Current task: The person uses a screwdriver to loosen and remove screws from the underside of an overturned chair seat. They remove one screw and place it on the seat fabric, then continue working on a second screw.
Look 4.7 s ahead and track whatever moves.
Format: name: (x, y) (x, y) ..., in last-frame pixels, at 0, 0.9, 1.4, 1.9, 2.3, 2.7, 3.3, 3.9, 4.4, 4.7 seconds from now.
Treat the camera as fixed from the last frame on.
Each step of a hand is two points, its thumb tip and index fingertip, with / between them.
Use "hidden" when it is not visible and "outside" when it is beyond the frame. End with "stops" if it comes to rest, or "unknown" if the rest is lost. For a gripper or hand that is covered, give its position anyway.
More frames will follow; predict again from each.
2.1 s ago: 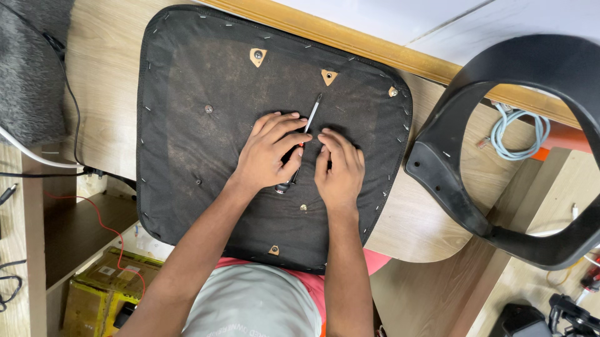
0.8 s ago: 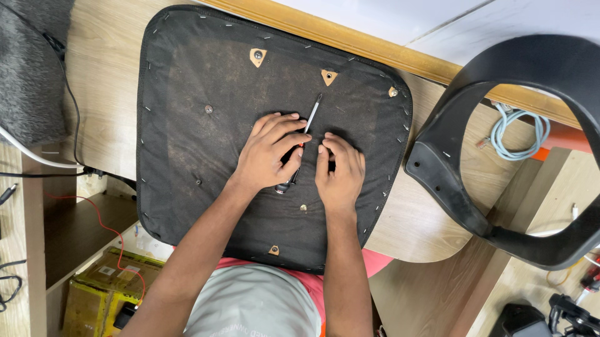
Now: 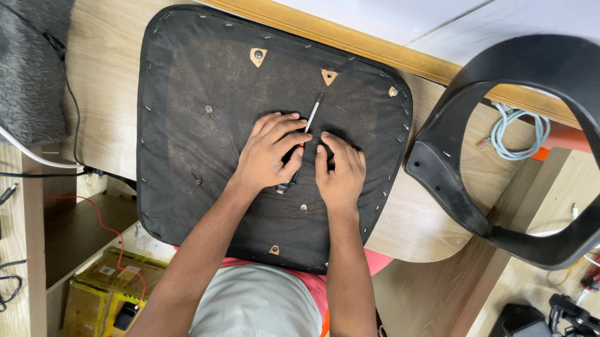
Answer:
left hand: (302, 148)/(307, 138) (301, 148)/(307, 138) (302, 147)/(307, 137) (302, 148)/(307, 138) (302, 148)/(307, 138) (302, 148)/(308, 138) (301, 151)/(302, 122) (301, 146)/(292, 121) stops
right hand: (320, 147)/(327, 136) (323, 145)/(334, 140) (319, 132)/(334, 131) (321, 143)/(330, 134) (322, 145)/(330, 136) (323, 144)/(333, 136) (321, 144)/(329, 135) (315, 140)/(339, 122) (310, 144)/(332, 128) (316, 152)/(332, 132)

